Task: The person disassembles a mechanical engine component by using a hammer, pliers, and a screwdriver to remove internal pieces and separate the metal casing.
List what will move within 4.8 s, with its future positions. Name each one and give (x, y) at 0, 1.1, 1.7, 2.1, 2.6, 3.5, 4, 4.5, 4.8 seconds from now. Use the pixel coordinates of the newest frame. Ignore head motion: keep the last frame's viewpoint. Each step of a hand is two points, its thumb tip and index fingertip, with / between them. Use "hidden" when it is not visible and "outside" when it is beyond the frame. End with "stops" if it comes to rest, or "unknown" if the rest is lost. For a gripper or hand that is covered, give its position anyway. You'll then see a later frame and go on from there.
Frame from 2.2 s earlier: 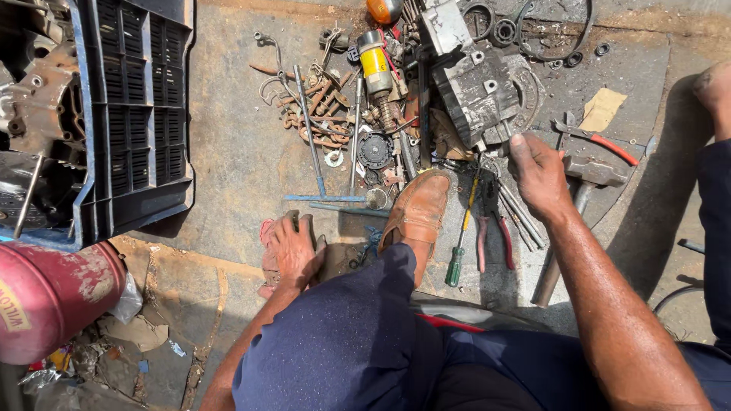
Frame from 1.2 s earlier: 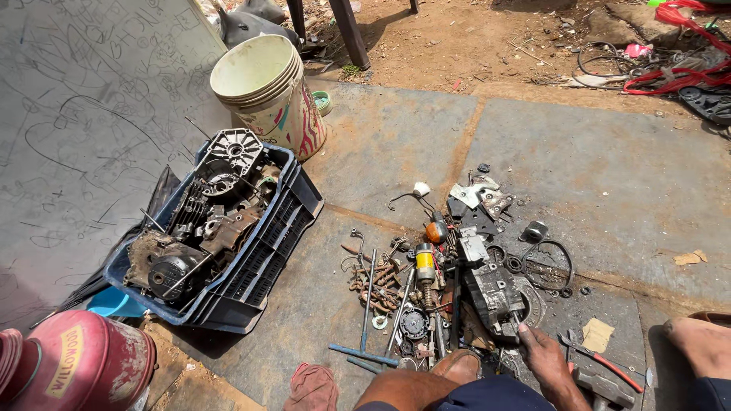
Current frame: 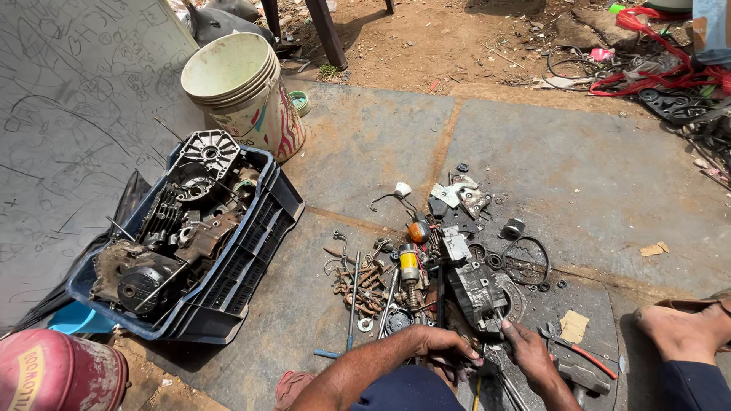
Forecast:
gray metal engine casing with stud: (473, 283) (477, 281) (490, 287) (473, 292) (474, 291) (483, 284) stops
pink-handled pliers: (468, 365) (447, 340) (436, 316) (432, 316) (438, 309) (456, 294) (457, 291) (458, 290) (461, 287)
metal-handled hammer: (583, 385) (583, 385) (583, 385) (583, 385) (583, 385) (583, 385) outside (592, 363) (547, 342)
left hand: (481, 357)/(485, 371) (440, 361)/(430, 368) (428, 329)/(430, 338) (426, 324)/(425, 332) (433, 323)/(430, 316) (442, 322)/(438, 298) (440, 318)/(437, 297) (436, 313)/(432, 301) (436, 309)/(434, 300)
right hand: (504, 321)/(501, 335) (509, 318)/(500, 330) (518, 340)/(517, 354) (503, 347)/(501, 362) (501, 340)/(499, 349) (508, 337)/(507, 351) outside (568, 398)/(583, 409) (538, 359)/(549, 379)

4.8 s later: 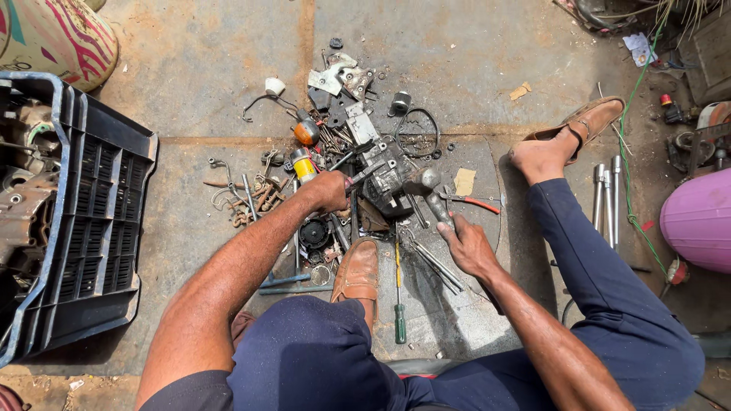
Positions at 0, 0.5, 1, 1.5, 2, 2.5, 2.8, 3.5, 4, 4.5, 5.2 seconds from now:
gray metal engine casing with stud: (378, 163) (380, 164) (372, 166) (372, 162) (373, 162) (362, 161) (363, 166) (340, 177) (339, 175) (336, 172) (395, 151)
pink-handled pliers: (360, 177) (362, 180) (353, 182) (344, 176) (346, 178) (339, 177) (338, 179) (314, 197) (313, 198) (309, 203) (350, 234)
metal-handled hammer: (440, 209) (435, 191) (479, 190) (424, 223) (492, 128) (463, 231) (472, 183) (485, 221) (481, 207) stops
left hand: (342, 206)/(339, 198) (342, 209)/(337, 200) (341, 206)/(335, 197) (344, 196)/(324, 196) (330, 205)/(324, 195) (323, 203)/(317, 191) (320, 204)/(314, 192) (311, 217)/(307, 203) (311, 217)/(306, 206) (314, 217)/(305, 214) (353, 243)/(359, 243)
right hand: (438, 221)/(448, 233) (462, 209)/(465, 207) (478, 203)/(482, 222) (429, 249)/(443, 260) (533, 197)/(508, 196) (493, 254)/(500, 272) (500, 207)/(493, 228) (486, 252)/(504, 260) (439, 235)/(453, 223) (394, 188)/(386, 197) (444, 123)/(445, 130)

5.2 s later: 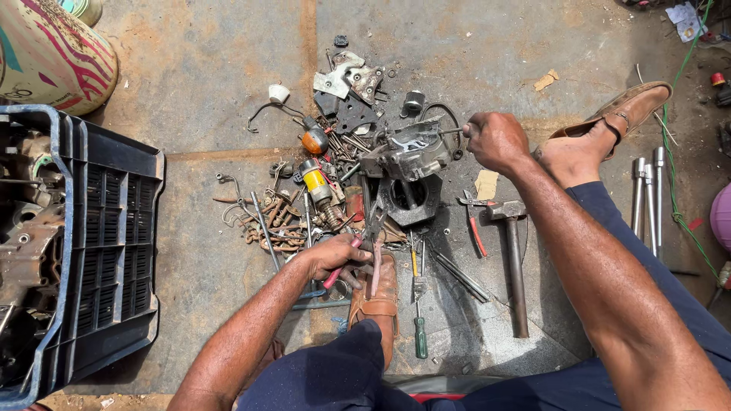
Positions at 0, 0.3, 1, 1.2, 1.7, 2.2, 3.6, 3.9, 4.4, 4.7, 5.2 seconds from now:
gray metal engine casing with stud: (409, 154) (404, 139) (411, 156) (427, 157) (410, 130) (398, 161) (399, 196) (405, 163) (395, 184) (399, 172) (397, 172)
pink-handled pliers: (365, 243) (348, 233) (348, 229) (363, 233) (404, 211) (381, 210) (366, 207) (359, 224) (361, 232) (360, 230) (363, 225)
left hand: (369, 253)/(375, 252) (353, 246)/(353, 245) (355, 238)/(353, 234) (365, 251)/(371, 235) (405, 222)/(422, 206) (377, 230)/(401, 214) (374, 227)/(365, 224) (365, 239)/(364, 237) stops
right hand: (462, 123)/(463, 129) (434, 103)/(435, 104) (451, 183)/(459, 190) (459, 179)/(470, 186) (432, 121)/(444, 126) (463, 184)/(464, 187) (446, 232)/(442, 240) (448, 226)/(447, 233) (441, 224)/(442, 228) (447, 223)/(445, 230) (449, 220)/(444, 231)

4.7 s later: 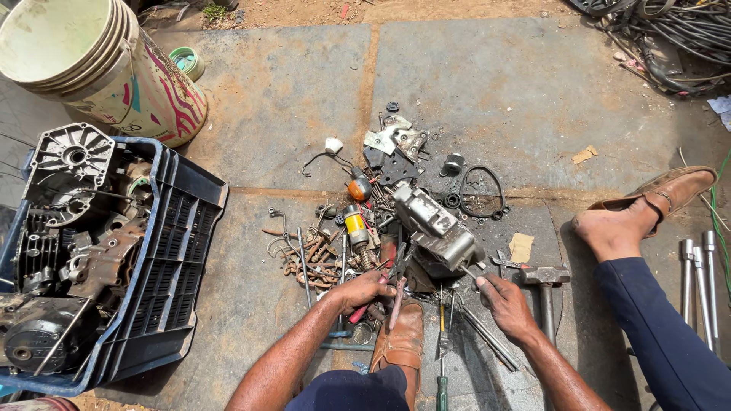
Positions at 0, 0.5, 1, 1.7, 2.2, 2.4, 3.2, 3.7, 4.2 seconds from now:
pink-handled pliers: (392, 277) (395, 274) (399, 273) (402, 272) (402, 271) (403, 271) (407, 264) (402, 261) (402, 256)
left hand: (394, 290)/(395, 288) (398, 289)/(396, 282) (400, 285)/(398, 283) (414, 281)/(411, 281) (404, 272)/(413, 277) (400, 268)/(410, 277) (412, 285)/(402, 285) (407, 273)/(406, 278) (411, 268)/(402, 274)
right hand: (479, 282)/(476, 289) (482, 279)/(476, 290) (482, 273)/(475, 286) (477, 277)/(472, 289) (479, 273)/(473, 284) (480, 272)/(475, 281) (473, 261)/(476, 262) (468, 260)/(471, 259) (459, 250)/(463, 249)

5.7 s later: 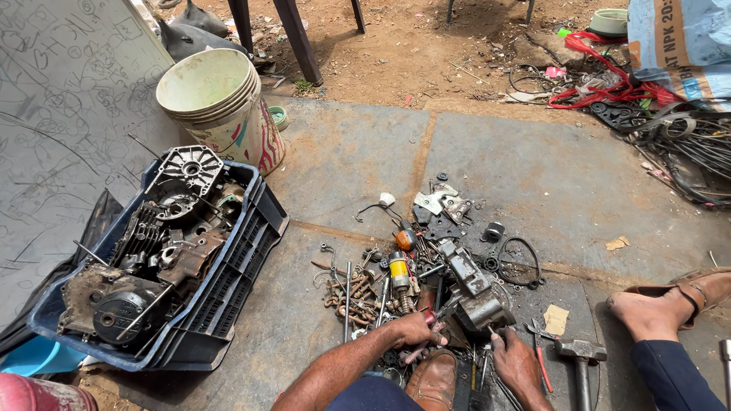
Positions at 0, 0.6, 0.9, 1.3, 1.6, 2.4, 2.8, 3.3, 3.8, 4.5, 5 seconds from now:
gray metal engine casing with stud: (471, 285) (471, 290) (467, 290) (471, 284) (470, 272) (458, 287) (459, 288) (470, 261) stops
pink-handled pliers: (434, 319) (432, 323) (428, 322) (431, 320) (431, 308) (438, 328) (438, 329) (441, 299) (441, 285) (443, 289) (442, 300)
metal-handled hammer: (581, 372) (581, 372) (588, 382) (585, 384) (586, 374) (602, 365) (555, 354) (610, 378) outside outside (575, 396)
left hand: (448, 343)/(436, 341) (441, 344)/(431, 343) (438, 344)/(425, 345) (441, 338)/(431, 337) (441, 325)/(433, 325) (457, 350)/(449, 351) (455, 353)/(446, 354) (442, 308)/(445, 315) (443, 292)/(447, 301) (440, 298)/(444, 306) (438, 308)/(443, 315)
right hand: (495, 334)/(500, 331) (582, 397)/(597, 395) outside outside (561, 401)/(564, 398) outside/(581, 394) (509, 401)/(533, 363) outside/(599, 398) outside outside (551, 356)/(571, 347)

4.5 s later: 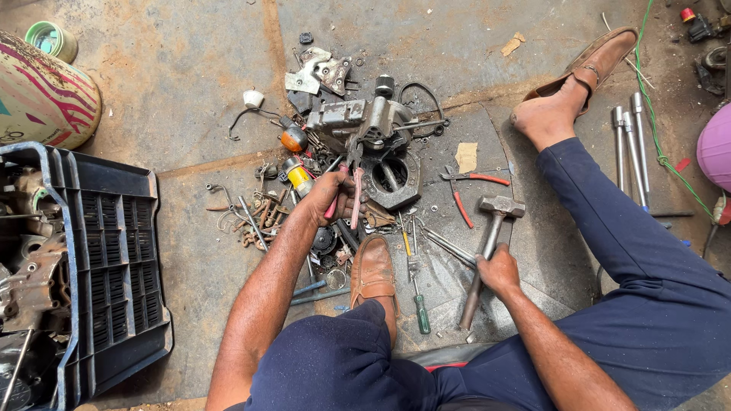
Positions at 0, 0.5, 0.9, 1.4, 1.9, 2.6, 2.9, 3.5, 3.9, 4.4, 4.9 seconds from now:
gray metal engine casing with stud: (362, 121) (363, 126) (358, 138) (360, 150) (354, 156) (354, 143) (358, 138) (356, 137) (359, 138) (351, 136) (354, 131)
pink-handled pliers: (351, 171) (355, 182) (348, 196) (349, 204) (351, 213) (358, 202) (364, 198) (359, 197) (360, 192) (355, 190) (354, 182)
metal-handled hammer: (492, 236) (476, 242) (476, 242) (476, 242) (476, 242) (476, 242) (486, 236) (460, 232) (351, 128) (427, 177) (422, 200)
left hand: (351, 182)/(359, 187) (353, 192)/(363, 196) (347, 209)/(360, 203) (352, 221)/(360, 214) (358, 224)/(363, 220) (374, 204)/(372, 206) (381, 196)/(380, 202) (371, 194)/(371, 197) (374, 193)/(376, 200) (368, 185)/(369, 192) (366, 182)/(367, 189)
right hand: (478, 256)/(494, 252) (466, 193)/(483, 175) (419, 142)/(419, 169) (406, 173)/(406, 186) (404, 174)/(407, 175) (476, 190)/(489, 197) (478, 249)/(497, 251) (456, 251)/(466, 247) (428, 178)/(440, 164) (449, 194)/(466, 203) (445, 223)/(456, 231)

